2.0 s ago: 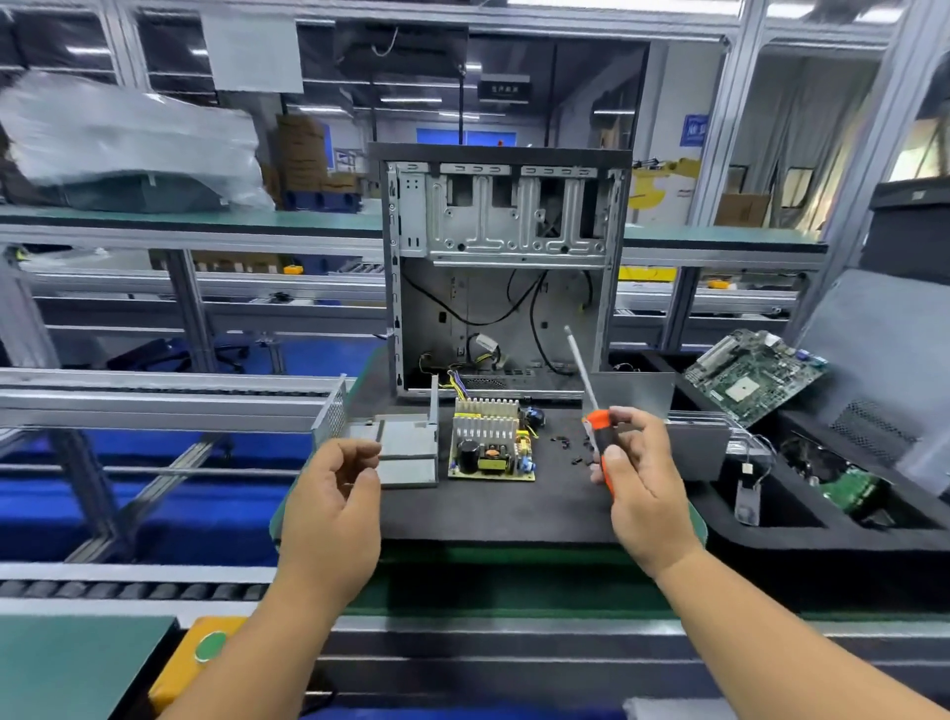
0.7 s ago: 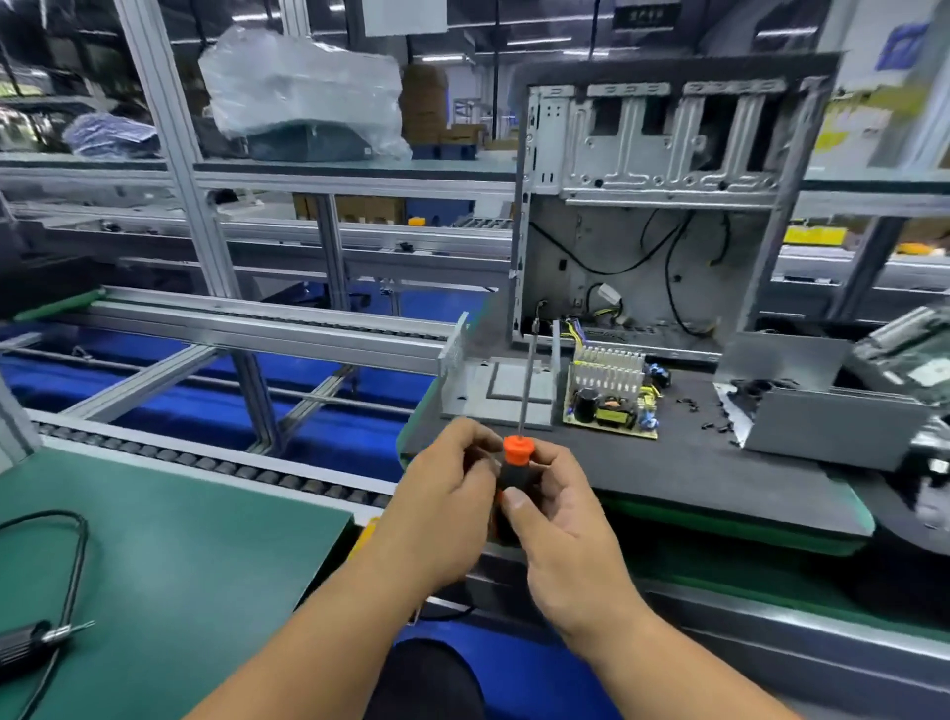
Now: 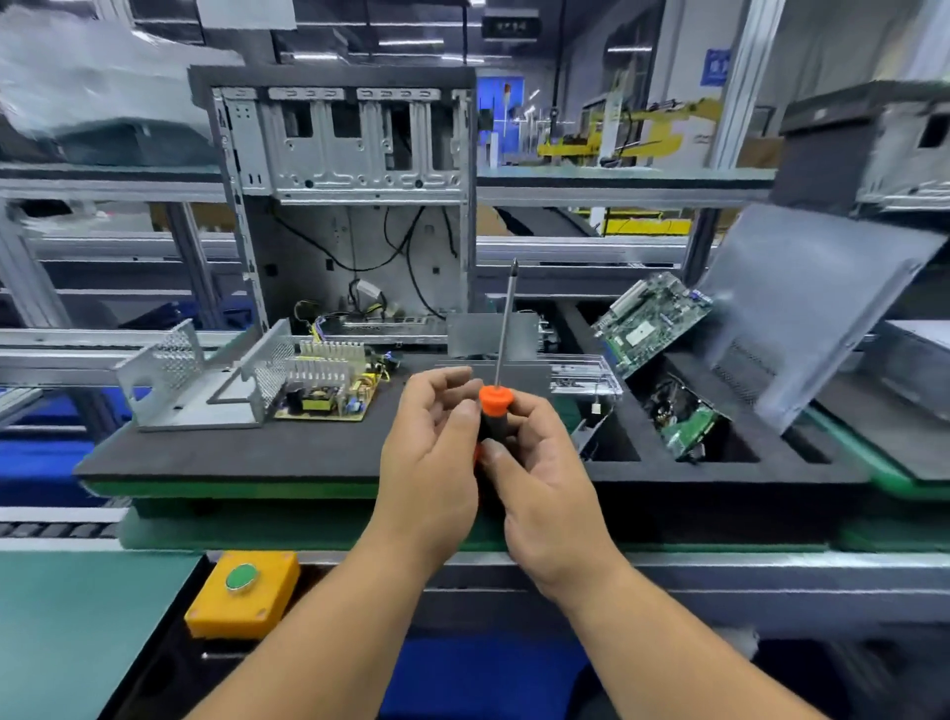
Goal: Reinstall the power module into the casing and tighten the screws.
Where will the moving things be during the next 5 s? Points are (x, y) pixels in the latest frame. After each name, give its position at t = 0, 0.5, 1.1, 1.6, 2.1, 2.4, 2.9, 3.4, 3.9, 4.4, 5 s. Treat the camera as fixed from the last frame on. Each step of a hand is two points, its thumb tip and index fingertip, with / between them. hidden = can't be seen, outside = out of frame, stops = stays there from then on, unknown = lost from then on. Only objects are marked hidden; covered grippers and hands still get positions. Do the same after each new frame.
orange and black screwdriver: (496, 399) (613, 351) (652, 323) (732, 303) (734, 330) (653, 371) (619, 371) (571, 370) (571, 370) (571, 370) (628, 306)
grey power supply unit: hidden (928, 361) (928, 361) (928, 361) (928, 361) (551, 339) (481, 350) (482, 285) (472, 344) (444, 362) (503, 379)
grey metal power supply cover: hidden (932, 332) (932, 332) (932, 332) (932, 332) (552, 315) (480, 325) (472, 317) (472, 344) (447, 341) (504, 352)
small black screw: hidden hidden hidden hidden hidden hidden hidden hidden (455, 266) (405, 311) hidden
small black screw: hidden hidden hidden hidden hidden hidden hidden hidden (559, 320) (502, 314) (543, 330)
small black screw: hidden hidden hidden hidden hidden hidden hidden hidden (381, 358) (376, 379) (447, 380)
small black screw: hidden hidden hidden hidden hidden hidden hidden hidden (495, 427) (497, 387) (561, 380)
left hand: (467, 408)/(476, 378) (554, 380)/(558, 344) (611, 359)/(615, 321) (617, 358)/(616, 325) (568, 342)/(532, 304) (508, 348)/(473, 319) (458, 342)/(444, 334) (480, 272)/(471, 246) (458, 295)/(464, 262) (414, 324)/(425, 351) (460, 339)/(462, 330)
right hand: (480, 443)/(476, 399) (587, 394)/(586, 353) (623, 366)/(626, 326) (708, 339)/(716, 303) (725, 355)/(728, 336) (654, 381)/(660, 361) (553, 389)/(518, 375) (525, 310)/(511, 326) (546, 325)/(559, 360) (590, 345)/(583, 338) (660, 321)/(691, 306)

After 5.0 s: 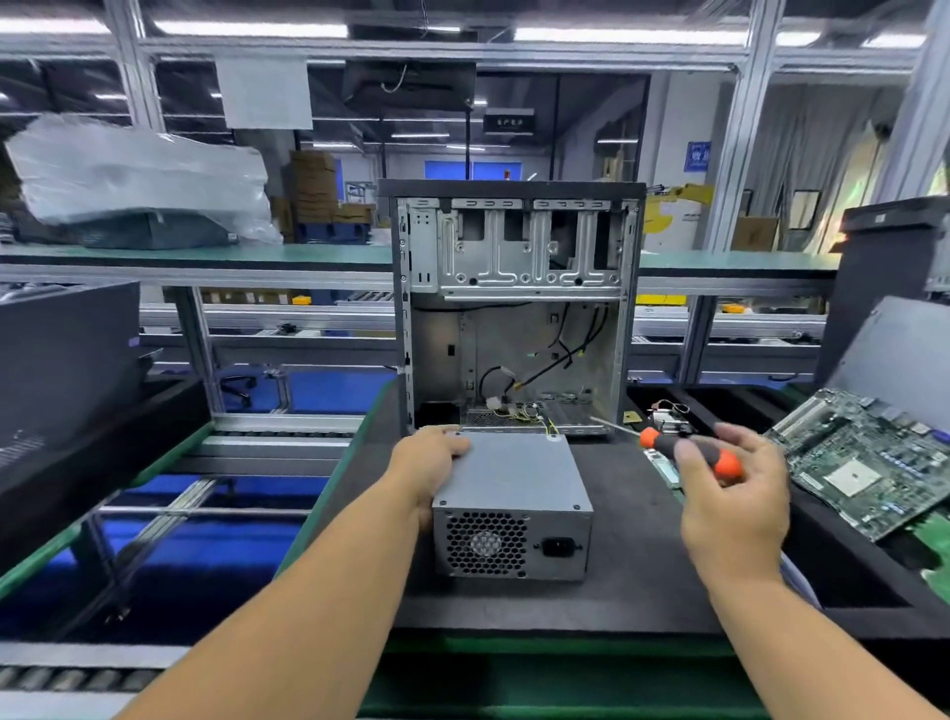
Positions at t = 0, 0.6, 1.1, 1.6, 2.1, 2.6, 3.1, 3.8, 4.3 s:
orange and black screwdriver: (656, 439) (442, 342) (437, 347) (437, 351) (433, 348) (424, 349) (431, 342) (448, 347) (456, 335)
left hand: (463, 448)/(465, 435) (445, 412)/(460, 420) (452, 415)/(466, 425) (452, 415)/(470, 422) (474, 399)/(456, 405) (464, 396)/(455, 401) (469, 399)/(457, 404) (465, 416)/(457, 421) (465, 427)/(459, 435)
right hand: (686, 438)/(721, 425) (431, 284)/(443, 262) (430, 285)/(447, 267) (422, 297)/(465, 275) (414, 285)/(460, 303) (414, 292)/(425, 296) (432, 330)/(469, 275) (453, 381)/(447, 373) (471, 366)/(450, 347)

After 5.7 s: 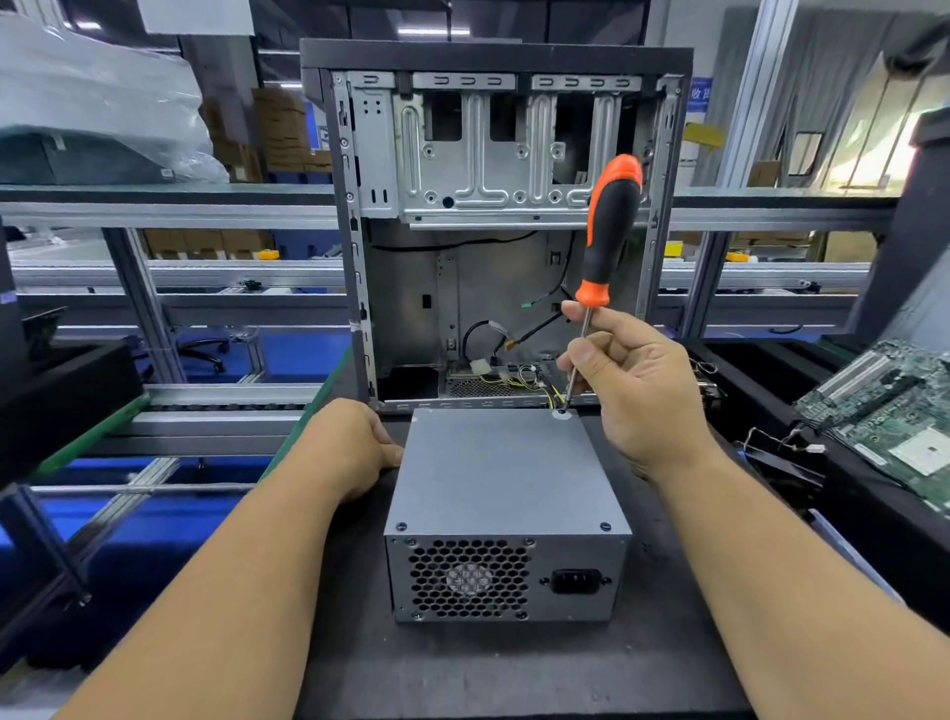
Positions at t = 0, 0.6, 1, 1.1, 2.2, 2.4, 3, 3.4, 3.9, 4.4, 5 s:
orange and black screwdriver: (594, 290) (580, 288) (560, 292) (570, 291) (569, 290) (574, 288) (560, 286) (562, 277) (666, 248) (682, 257) (650, 293)
small black screw: (563, 413) (563, 413) (563, 413) (563, 413) hidden hidden hidden hidden (581, 396) (587, 365) (373, 450)
left hand: (393, 450)/(386, 466) (388, 359)/(388, 389) (579, 325)/(582, 311) (587, 321)/(588, 307) (584, 335)/(556, 340) (573, 332)/(580, 340) (575, 328)/(562, 339) (543, 336)/(561, 320) (577, 395)/(571, 398) (583, 372)/(573, 382) (369, 447)/(367, 459)
right hand: (575, 345)/(567, 308) (563, 350)/(559, 337) (554, 350)/(535, 354) (559, 349)/(542, 353) (547, 375)/(548, 371) (563, 372)/(542, 381) (562, 371)/(542, 383) (563, 369)/(553, 363) (608, 336)/(594, 336) (607, 332)/(595, 333) (577, 352)/(557, 364)

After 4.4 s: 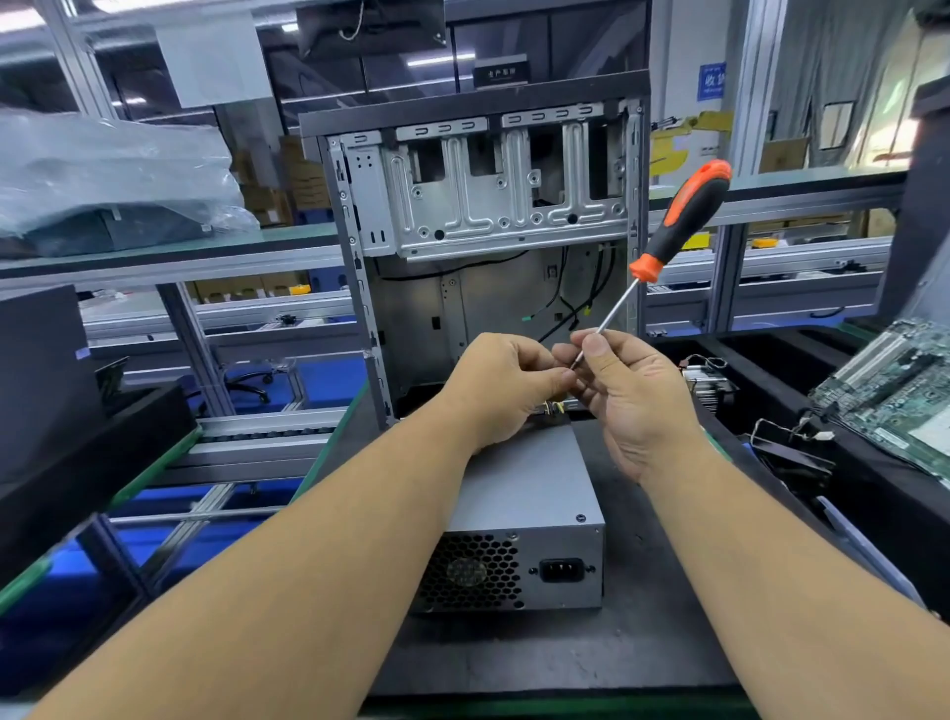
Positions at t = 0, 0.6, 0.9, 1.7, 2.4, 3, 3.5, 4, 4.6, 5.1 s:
orange and black screwdriver: (647, 266) (621, 302) (638, 296) (422, 358) (386, 379) (382, 374) (385, 368) (400, 368) (388, 370) (432, 342)
small black screw: (573, 373) (390, 464) (380, 470) (334, 496) hidden hidden hidden hidden hidden hidden
left hand: (569, 379)/(560, 389) (385, 462)/(384, 472) (409, 459)/(400, 473) (335, 386)/(364, 378) (391, 419)/(410, 425) (422, 417)/(368, 442) (388, 402)/(404, 414) (397, 406)/(406, 414) (411, 409)/(376, 426) (401, 514)/(405, 500)
right hand: (587, 341)/(575, 343) (560, 361)/(544, 374) (575, 358)/(561, 373) (402, 471)/(399, 485) (382, 492)/(376, 502) (376, 488)/(383, 483) (401, 472)/(370, 482) (402, 476)/(374, 480) (384, 478)/(374, 498) (398, 449)/(390, 467)

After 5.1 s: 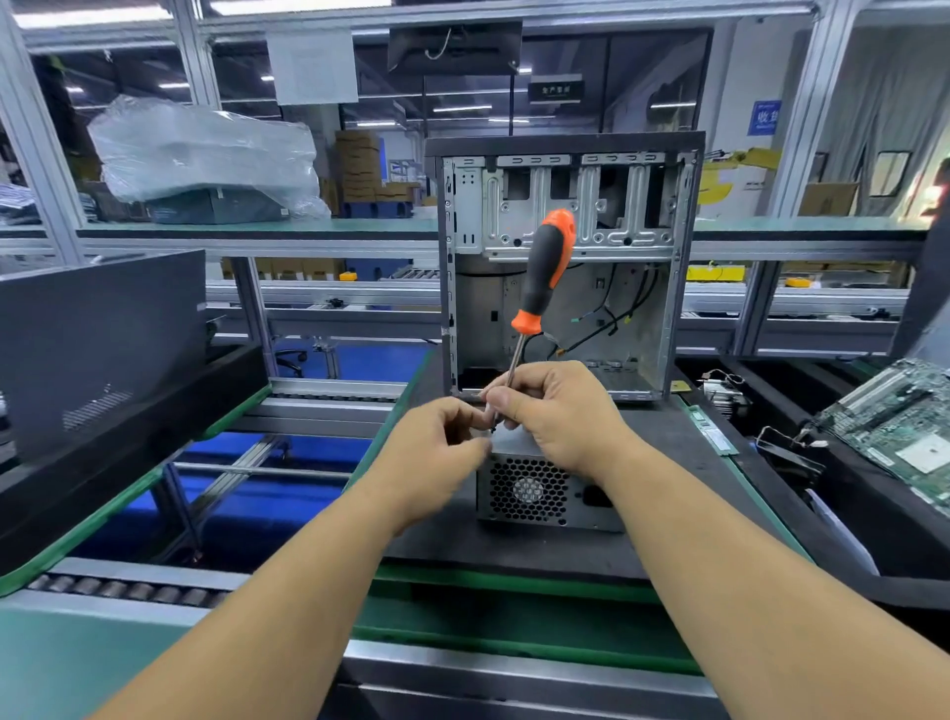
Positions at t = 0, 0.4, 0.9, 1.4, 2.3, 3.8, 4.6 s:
orange and black screwdriver: (527, 321) (596, 299) (708, 331) (662, 342) (635, 345) (656, 342) (681, 342)
small black screw: (488, 438) (484, 398) (466, 423) hidden hidden hidden hidden
small black screw: hidden hidden (620, 458) (620, 458) (620, 458) (620, 458) (618, 438)
left hand: (487, 442)/(491, 433) (476, 397)/(472, 419) (459, 417)/(455, 430) (452, 388)/(453, 388) (640, 380)/(631, 396) (646, 375)/(642, 381) (638, 446)/(602, 461)
right hand: (492, 394)/(486, 405) (527, 356)/(519, 366) (644, 395)/(632, 393) (618, 415)/(611, 416) (604, 433)/(607, 431) (623, 425)/(606, 428) (624, 415)/(623, 421)

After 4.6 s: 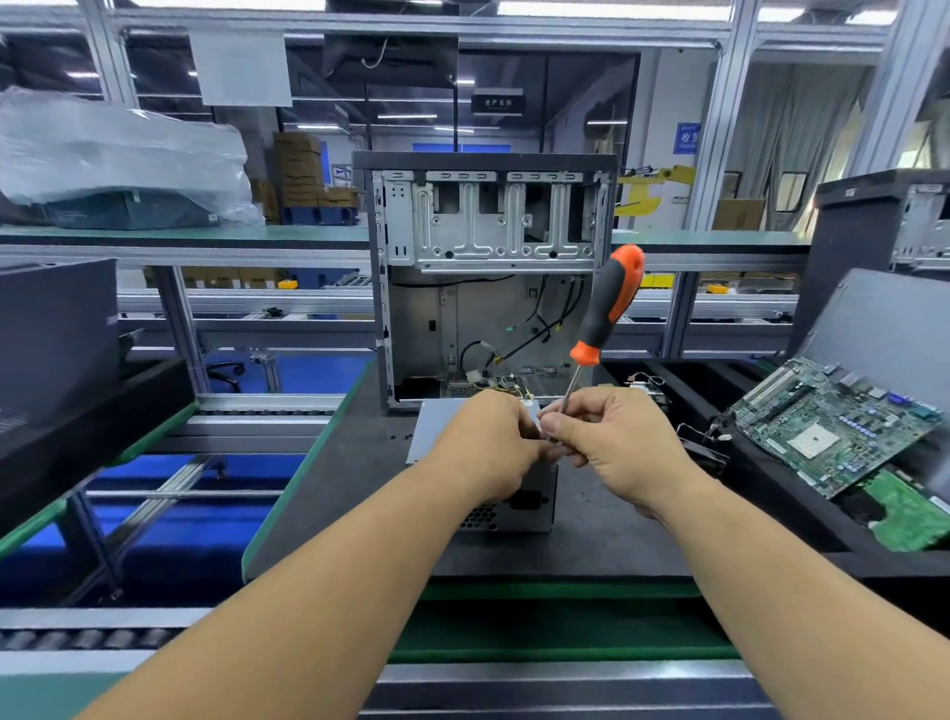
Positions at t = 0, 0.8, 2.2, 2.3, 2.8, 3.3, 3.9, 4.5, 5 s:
orange and black screwdriver: (586, 352) (596, 399) (611, 442) (611, 442) (611, 442) (621, 450) (781, 350) (606, 322) (514, 428)
grey power supply unit: (497, 478) (497, 478) (497, 478) (497, 478) (497, 478) (497, 478) (497, 478) (488, 469) (456, 445)
grey metal power supply cover: (441, 428) (441, 428) (460, 405) (462, 387) (568, 298) (664, 316) (617, 404) (589, 440) (589, 440)
small black screw: (540, 442) (407, 434) hidden hidden hidden hidden hidden hidden hidden
left hand: (559, 449)/(526, 465) (400, 428)/(395, 434) (422, 381)/(432, 387) (417, 369)/(449, 383) (531, 275)/(517, 291) (625, 315)/(618, 303) (611, 448)/(637, 432) (475, 493)/(462, 462) (437, 447)/(417, 411)
right hand: (545, 420)/(543, 426) (602, 453)/(610, 478) (531, 405)/(508, 398) (531, 387)/(511, 375) (638, 312)/(610, 297) (612, 465)/(620, 439) (769, 368)/(811, 330) (583, 338)/(597, 306) (502, 433)/(505, 419)

